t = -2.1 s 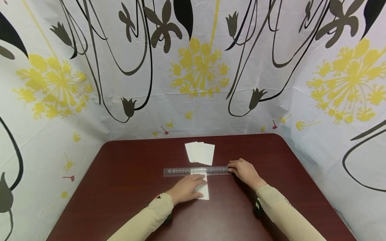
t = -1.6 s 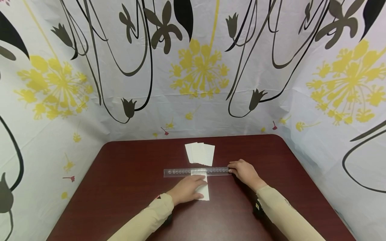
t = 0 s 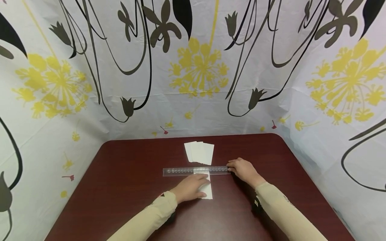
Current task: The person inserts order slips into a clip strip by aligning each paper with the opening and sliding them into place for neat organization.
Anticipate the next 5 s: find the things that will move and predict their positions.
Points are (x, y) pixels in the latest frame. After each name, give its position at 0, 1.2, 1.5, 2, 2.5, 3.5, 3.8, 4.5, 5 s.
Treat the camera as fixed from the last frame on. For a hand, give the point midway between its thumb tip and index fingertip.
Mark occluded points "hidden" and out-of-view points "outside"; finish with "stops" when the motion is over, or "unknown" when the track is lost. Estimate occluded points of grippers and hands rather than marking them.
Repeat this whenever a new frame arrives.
white paper order slip: (203, 184) (207, 183) (208, 183) (209, 183) (211, 182) (213, 182) stops

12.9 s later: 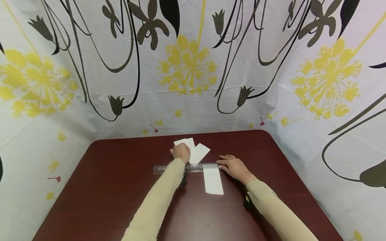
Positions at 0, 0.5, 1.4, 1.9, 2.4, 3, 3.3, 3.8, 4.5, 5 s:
white paper order slip: (198, 155) (199, 154) (199, 153) (198, 145) (193, 144) (176, 149) (162, 154) (149, 159) (140, 172) (141, 179)
left hand: (193, 151) (196, 153) (197, 150) (195, 145) (190, 145) (173, 150) (159, 155) (146, 162) (135, 174) (137, 179)

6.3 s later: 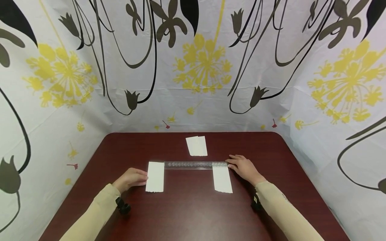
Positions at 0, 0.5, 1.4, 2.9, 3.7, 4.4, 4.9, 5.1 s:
white paper order slip: (155, 177) (156, 177) (161, 177) (162, 177) (165, 177) (168, 177) stops
left hand: (151, 178) (152, 178) (156, 176) (168, 181) (171, 182) stops

